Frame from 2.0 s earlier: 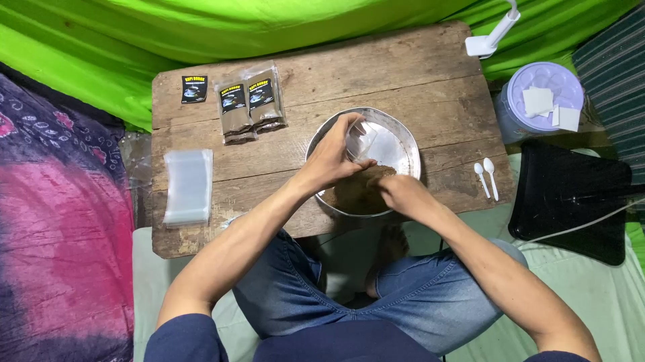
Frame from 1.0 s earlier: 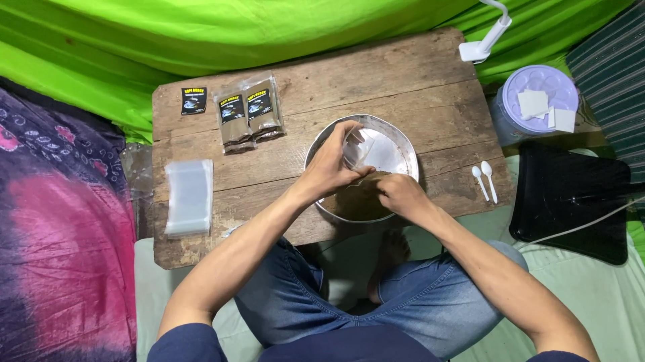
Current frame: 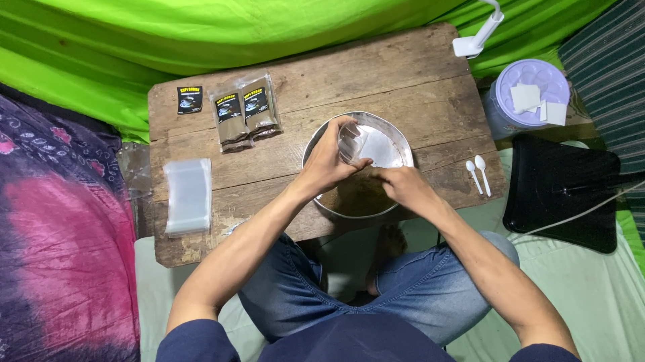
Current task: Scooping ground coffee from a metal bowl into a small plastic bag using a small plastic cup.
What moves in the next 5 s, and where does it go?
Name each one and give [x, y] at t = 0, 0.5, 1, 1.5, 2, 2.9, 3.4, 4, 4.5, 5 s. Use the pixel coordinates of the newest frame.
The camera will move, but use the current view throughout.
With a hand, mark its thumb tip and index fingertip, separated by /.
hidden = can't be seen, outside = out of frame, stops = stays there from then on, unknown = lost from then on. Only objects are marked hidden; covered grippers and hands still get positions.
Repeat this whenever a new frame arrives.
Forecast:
long metal spoon: hidden [379, 182] [370, 187] [371, 180] [372, 182] hidden hidden hidden [388, 177] [399, 159]
left hand: [370, 162]/[354, 120] [368, 160]/[352, 127] [367, 162]/[354, 124] [370, 166]/[356, 122] [370, 167]/[356, 123] [376, 176]/[360, 122] [377, 180]/[362, 123] [376, 178]/[359, 122] [372, 175]/[357, 124] [371, 171]/[353, 120]
right hand: [381, 181]/[373, 180] [384, 183]/[377, 179] [376, 189]/[371, 184] [381, 181]/[373, 172] [381, 180]/[376, 174] [382, 178]/[379, 170] [382, 173]/[378, 166] [374, 190]/[370, 185] [372, 189]/[370, 184] [415, 147]/[413, 136]

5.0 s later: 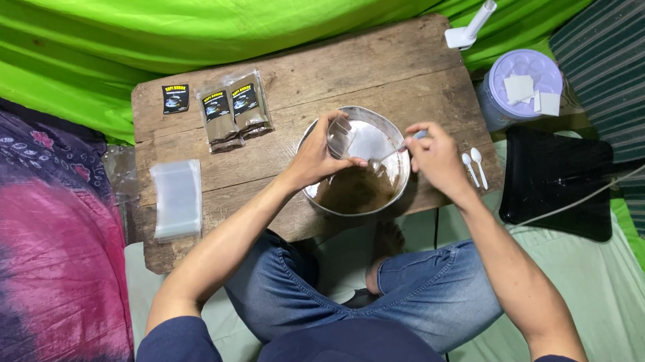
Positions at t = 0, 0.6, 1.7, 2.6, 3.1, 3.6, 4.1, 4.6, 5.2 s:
long metal spoon: [394, 152] [394, 125] hidden hidden [370, 179] [369, 177] hidden hidden [363, 198]
right hand: [410, 140]/[407, 128] [405, 119]/[399, 117] [368, 186]/[371, 191] [375, 189]/[370, 187] [377, 175]/[370, 173] [379, 171]/[370, 170] [375, 179]/[371, 177] [364, 200]/[362, 196] [376, 202]/[364, 199]

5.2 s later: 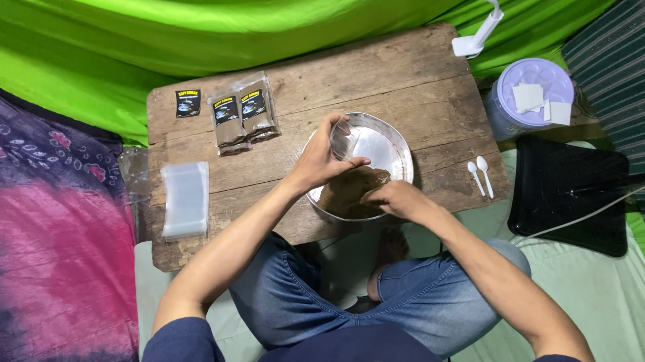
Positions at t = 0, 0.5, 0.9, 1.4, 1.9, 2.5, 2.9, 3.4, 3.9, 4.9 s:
small clear plastic bag: [344, 141] [343, 142] [346, 143] [346, 143] [344, 142] [340, 137] [341, 138] [335, 144] [337, 145] [333, 152]
long metal spoon: [367, 202] [389, 197] [378, 199] [373, 193] [364, 197] [352, 196] [350, 195] [360, 187] [351, 187] [347, 179]
left hand: [366, 163]/[346, 117] [366, 164]/[346, 119] [367, 166]/[349, 121] [368, 165]/[349, 119] [369, 164]/[349, 118] [366, 158]/[343, 113] [367, 158]/[343, 114] [364, 164]/[339, 121] [358, 162]/[333, 115] [355, 169]/[339, 131]
right hand: [380, 207]/[368, 203] [406, 194]/[392, 193] [387, 194]/[377, 191] [379, 186]/[375, 180] [373, 191]/[368, 187] [361, 195]/[358, 190] [362, 191]/[358, 189] [367, 187]/[364, 185] [361, 185]/[357, 183] [360, 177]/[354, 174]

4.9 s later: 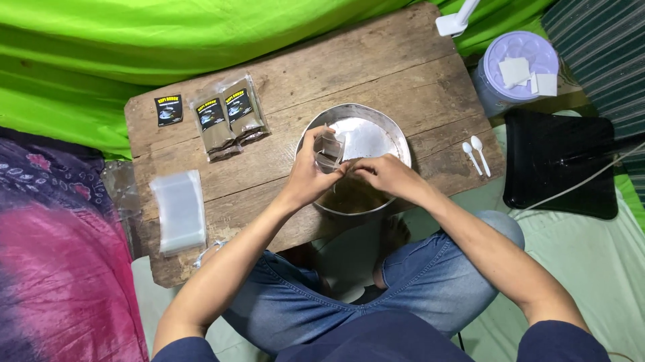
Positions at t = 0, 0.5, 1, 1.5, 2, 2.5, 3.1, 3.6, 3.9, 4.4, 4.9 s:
small clear plastic bag: [329, 153] [332, 154] [333, 156] [347, 140] [351, 135] [352, 139] [345, 134] [343, 147] [337, 145] [340, 149] [342, 153]
long metal spoon: [345, 177] [354, 184] [352, 185] [359, 177] [361, 176] [362, 179] [363, 174] [357, 170] [356, 177] [362, 175] [363, 177]
left hand: [353, 168]/[333, 131] [353, 170]/[335, 133] [355, 171]/[334, 132] [376, 156]/[349, 113] [379, 151]/[350, 109] [369, 156]/[352, 114] [364, 151]/[345, 108] [357, 165]/[344, 119] [353, 163]/[339, 121] [353, 166]/[341, 127] [354, 170]/[345, 131]
right hand: [358, 174]/[351, 171] [368, 184]/[363, 183] [364, 182]/[359, 181] [365, 178]/[364, 175] [371, 176]/[366, 169] [371, 175]/[366, 171] [377, 170]/[370, 166] [365, 166]/[362, 161] [365, 173]/[362, 167] [369, 170]/[366, 164] [373, 169]/[366, 165]

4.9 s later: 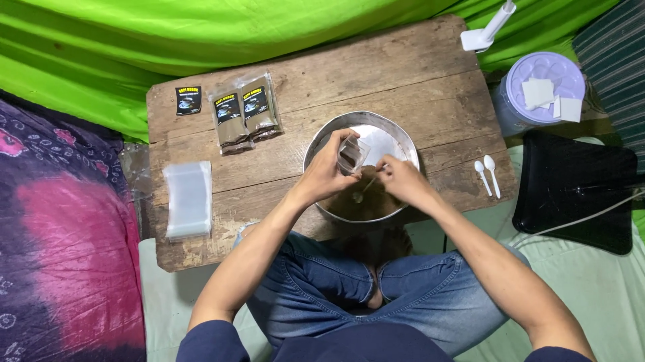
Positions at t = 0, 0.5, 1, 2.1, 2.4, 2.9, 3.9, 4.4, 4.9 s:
long metal spoon: [370, 182] [369, 186] [367, 184] [402, 151] [421, 122] [383, 140] [375, 199] [376, 212] [383, 219]
left hand: [361, 175]/[355, 135] [356, 173]/[350, 133] [358, 173]/[351, 133] [357, 165]/[346, 126] [358, 168]/[350, 127] [367, 177]/[361, 132] [364, 163]/[347, 122] [367, 165]/[346, 124] [379, 167]/[337, 124]
right hand: [380, 175]/[374, 170] [376, 186]/[369, 182] [374, 186]/[369, 178] [417, 140]/[415, 131] [444, 112]/[450, 101] [392, 126]/[392, 121] [390, 209]/[379, 200] [367, 239]/[371, 197] [342, 194]/[355, 185]

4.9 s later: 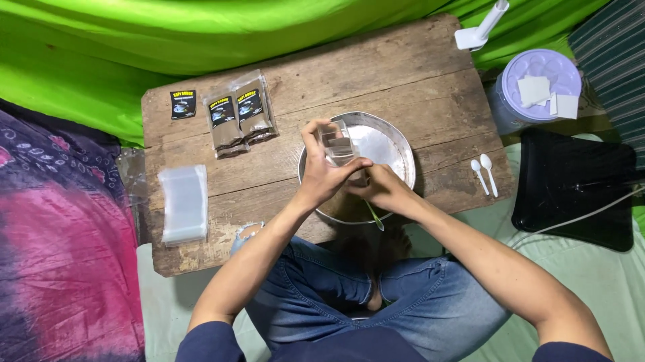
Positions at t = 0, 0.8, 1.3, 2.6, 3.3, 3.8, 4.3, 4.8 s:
small clear plastic bag: [338, 146] [352, 133] [359, 142] [351, 146] [359, 153] [349, 150] [359, 145] [354, 145]
left hand: [371, 163]/[328, 122] [362, 165]/[353, 142] [360, 172]/[353, 155] [352, 171]/[350, 169] [353, 177]/[347, 160] [351, 166]/[350, 155] [352, 173]/[352, 161] [358, 171]/[355, 163]
right hand: [336, 192]/[350, 183] [360, 185]/[365, 173] [359, 191]/[353, 172] [357, 179]/[357, 166] [363, 176]/[363, 171] [354, 178]/[354, 164] [359, 170]/[372, 173] [366, 166]/[362, 157]

